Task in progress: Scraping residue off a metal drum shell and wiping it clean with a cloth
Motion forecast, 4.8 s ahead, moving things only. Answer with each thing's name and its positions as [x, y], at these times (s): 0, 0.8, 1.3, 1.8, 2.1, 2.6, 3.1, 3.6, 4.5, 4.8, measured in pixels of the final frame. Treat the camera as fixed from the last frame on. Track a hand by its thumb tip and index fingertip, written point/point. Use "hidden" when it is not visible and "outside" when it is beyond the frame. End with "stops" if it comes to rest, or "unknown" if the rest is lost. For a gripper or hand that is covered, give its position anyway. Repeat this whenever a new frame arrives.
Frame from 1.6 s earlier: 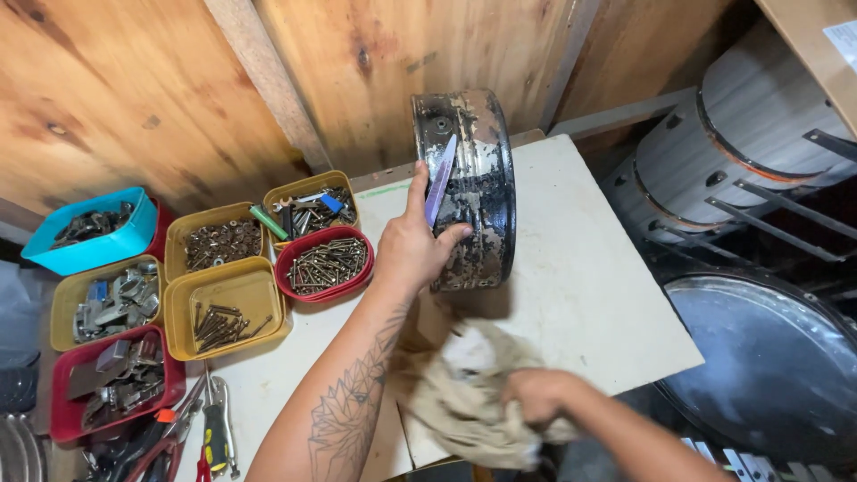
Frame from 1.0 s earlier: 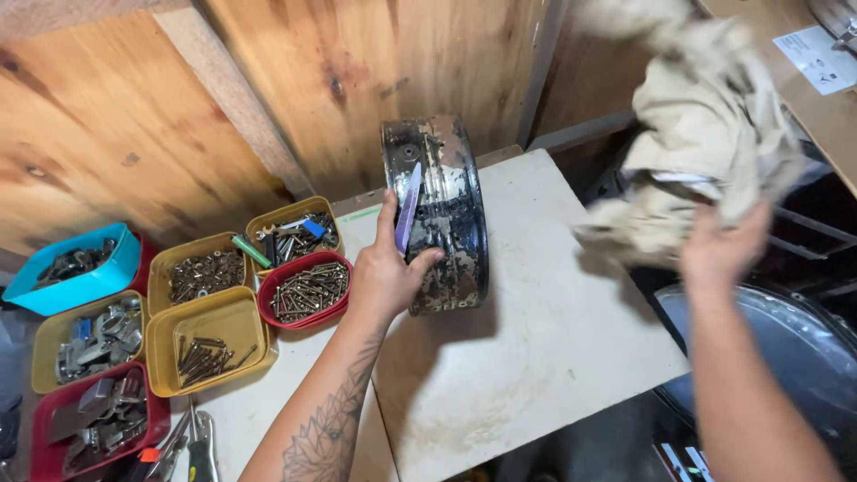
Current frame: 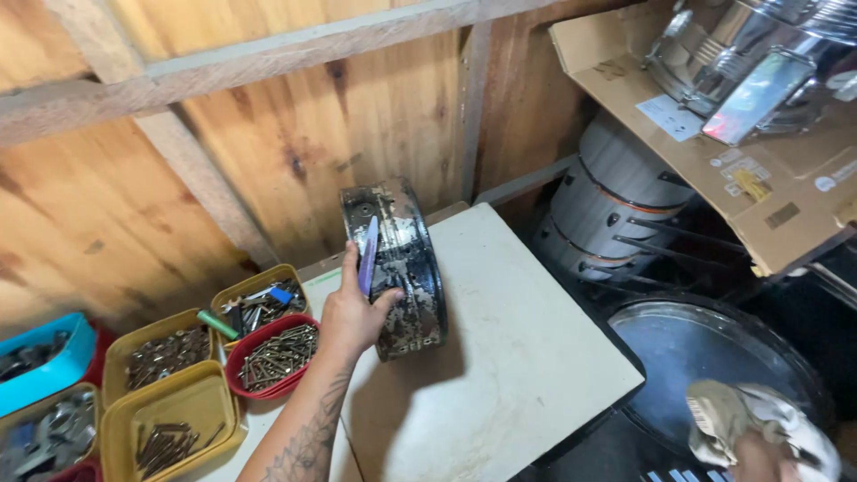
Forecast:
black metal drum shell with peeling paint: [396, 266] [400, 293] [400, 292] [402, 297] [401, 295] [402, 294] [404, 294] [410, 305] [410, 346] [413, 370]
purple-bladed knife: [367, 262] [370, 289] [371, 281] [372, 288] [372, 287] [372, 284] [376, 285] [384, 303] [389, 416] [392, 477]
beige cloth rag: [757, 428] [536, 348] outside [734, 402] [643, 374] [737, 422] [566, 363] [553, 369] stops
left hand: [400, 294]/[350, 244] [405, 318]/[354, 267] [405, 316]/[353, 263] [405, 319]/[354, 268] [404, 321]/[353, 269] [406, 315]/[353, 267] [410, 317]/[357, 268] [418, 334]/[366, 283] [413, 437]/[373, 402] outside/[377, 465]
right hand: [734, 415]/[751, 434] [527, 364]/[528, 338] outside [836, 430]/[836, 408] [689, 421]/[690, 430] [809, 401]/[824, 402] [559, 422]/[558, 381] [538, 448]/[549, 395] [514, 428]/[533, 370] [471, 445]/[469, 393]

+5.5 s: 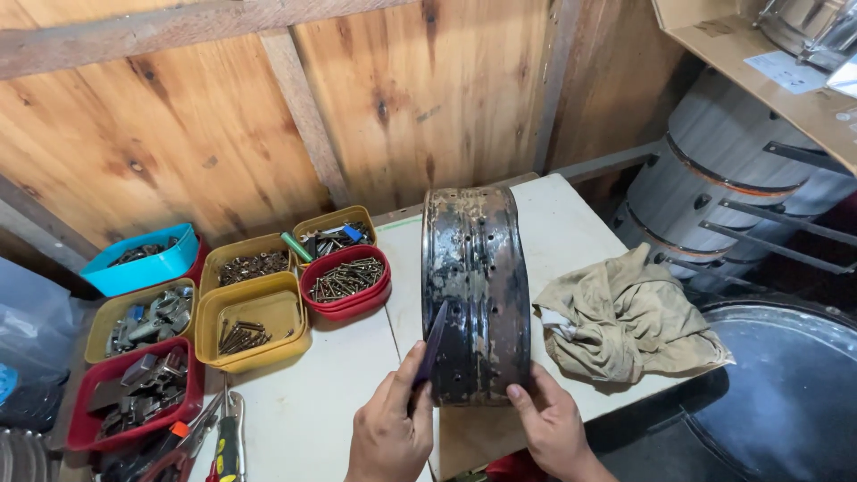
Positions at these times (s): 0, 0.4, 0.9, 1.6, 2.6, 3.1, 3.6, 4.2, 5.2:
black metal drum shell with peeling paint: [475, 295] [474, 301] [472, 305] [476, 304] [478, 303] [477, 302] [477, 303] [475, 304] [478, 312]
purple-bladed knife: [430, 349] [458, 381] [451, 388] [444, 392] [444, 394] [448, 400] [442, 395] [442, 397] [449, 372]
left hand: [428, 390]/[420, 345] [448, 415]/[449, 368] [440, 424]/[444, 386] [435, 431]/[434, 393] [430, 434]/[427, 399] [433, 440]/[435, 388] [430, 433]/[427, 386] [429, 436]/[434, 387] [441, 409]/[438, 355]
right hand: [512, 386]/[508, 357] [509, 405]/[502, 377] [508, 408]/[500, 377] [509, 404]/[499, 379] [509, 404]/[502, 377] [508, 404]/[500, 381] [509, 403]/[502, 375] [508, 408]/[499, 381] [509, 429]/[505, 393]

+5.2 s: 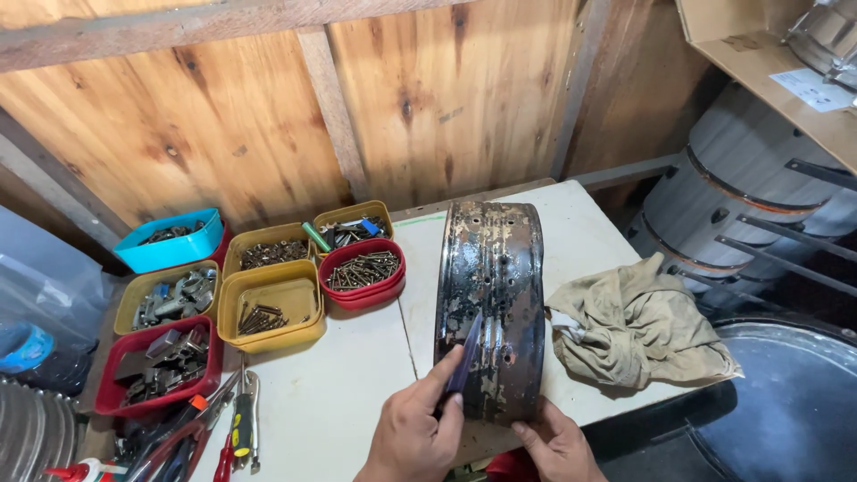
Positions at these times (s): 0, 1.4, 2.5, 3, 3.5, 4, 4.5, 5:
black metal drum shell with peeling paint: [490, 309] [490, 314] [489, 316] [490, 317] [488, 318] [490, 318] [491, 321] [508, 322]
purple-bladed knife: [462, 361] [451, 345] [452, 347] [433, 340] [454, 348] [444, 345] [450, 357] [422, 348]
left hand: [453, 396]/[453, 344] [446, 382]/[452, 342] [443, 387]/[452, 344] [423, 374]/[430, 329] [437, 380]/[447, 339] [437, 384]/[445, 336] [437, 392]/[450, 348] [405, 382]/[423, 345]
right hand: [515, 424]/[512, 390] [511, 433]/[506, 400] [506, 437]/[502, 401] [509, 436]/[507, 401] [507, 440]/[500, 407] [504, 442]/[496, 409] [502, 447]/[492, 412] [557, 429]/[551, 400]

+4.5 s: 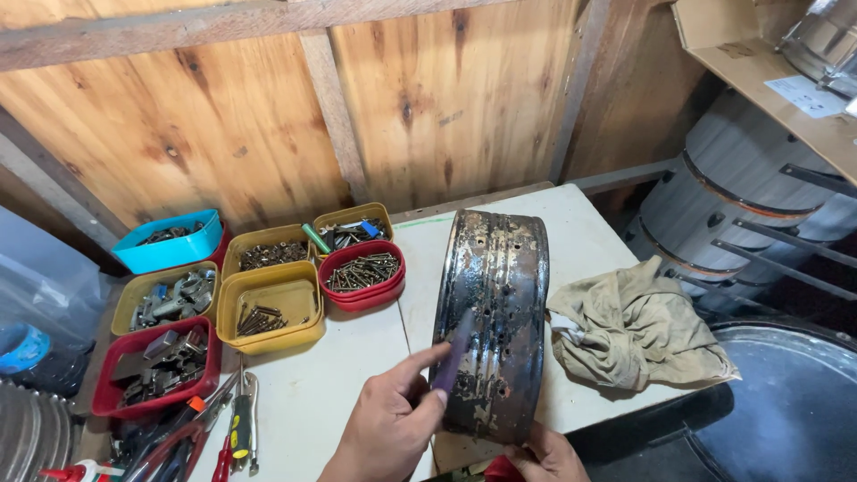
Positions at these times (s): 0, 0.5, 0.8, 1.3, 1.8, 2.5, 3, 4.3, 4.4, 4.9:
black metal drum shell with peeling paint: [491, 324] [508, 325] [523, 338] [517, 337] [514, 329] [514, 324] [509, 314] [495, 305] stops
purple-bladed knife: [453, 359] [426, 349] [465, 342] [488, 351] [481, 344] [497, 328] [475, 301] [434, 345] [435, 350] [443, 364]
left hand: [440, 393]/[452, 349] [408, 383]/[427, 346] [430, 372]/[469, 338] [485, 377]/[491, 346] [479, 368]/[479, 340] [479, 350]/[477, 338] [430, 343]/[463, 306] [418, 380]/[426, 337] [419, 385]/[427, 341] [428, 393]/[435, 361]
right hand: [503, 450]/[493, 415] [557, 432]/[551, 403] [596, 410]/[629, 337] [570, 414]/[612, 348] [559, 396]/[601, 332] [550, 390]/[592, 326] [529, 383]/[574, 324] [514, 405]/[513, 382] [514, 406]/[512, 383] [514, 406]/[507, 385]

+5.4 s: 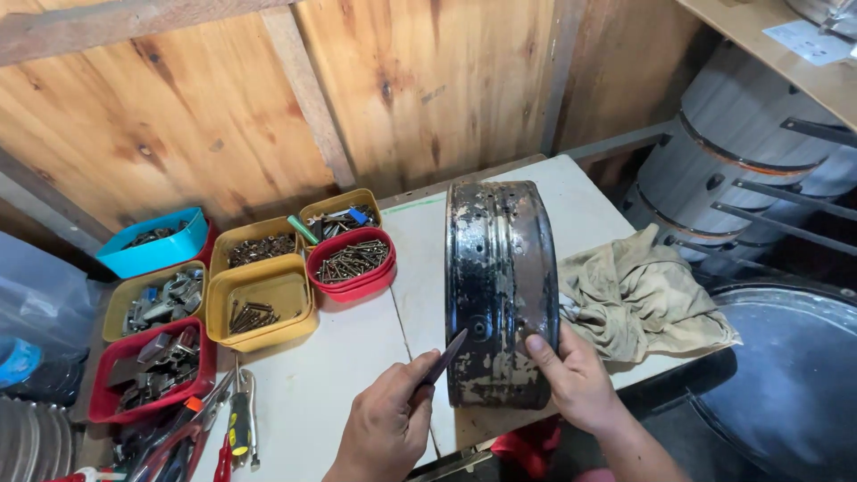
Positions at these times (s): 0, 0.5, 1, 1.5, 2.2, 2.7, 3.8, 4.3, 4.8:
black metal drum shell with peeling paint: [501, 293] [500, 281] [498, 273] [497, 270] [494, 269] [494, 269] [493, 268] [495, 265] [497, 262]
purple-bladed knife: [443, 360] [453, 363] [462, 351] [461, 352] [482, 350] [491, 348] [489, 331] stops
left hand: [425, 392]/[435, 351] [438, 398]/[450, 359] [445, 385]/[458, 346] [443, 382]/[458, 344] [462, 383]/[475, 344] [474, 377]/[485, 339] [458, 365]/[485, 325] [455, 368]/[487, 322] [464, 377]/[496, 323]
right hand: [530, 340]/[517, 325] [521, 352]/[520, 331] [519, 354]/[518, 328] [521, 352]/[520, 329] [517, 356]/[514, 326] [516, 360]/[514, 330] [517, 360]/[517, 328] [503, 332]/[552, 314] [505, 314]/[532, 316]

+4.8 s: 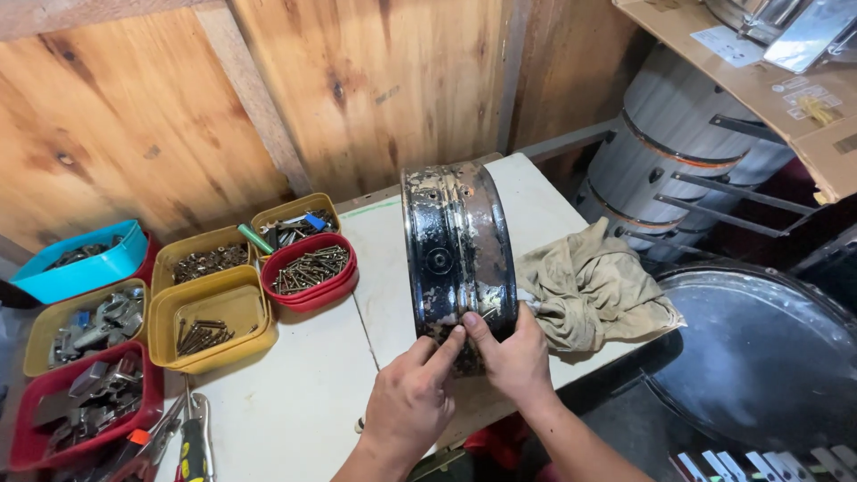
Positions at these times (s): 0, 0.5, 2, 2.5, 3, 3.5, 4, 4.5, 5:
purple-bladed knife: [455, 336] [465, 325] [448, 291] [458, 263] [432, 313] [442, 306] [452, 301] [450, 310] [449, 325]
left hand: [432, 384]/[461, 327] [445, 368]/[456, 327] [414, 324]/[435, 286] [434, 281]/[452, 258] [414, 337]/[420, 319] [418, 342]/[437, 314] [425, 331]/[446, 300] [422, 342]/[439, 316] [430, 353]/[440, 322]
right hand: [469, 316]/[496, 316] [463, 321]/[507, 308] [486, 353]/[474, 332] [494, 378]/[484, 376] [489, 355]/[481, 337] [504, 337]/[491, 315] [504, 344]/[490, 327] stops

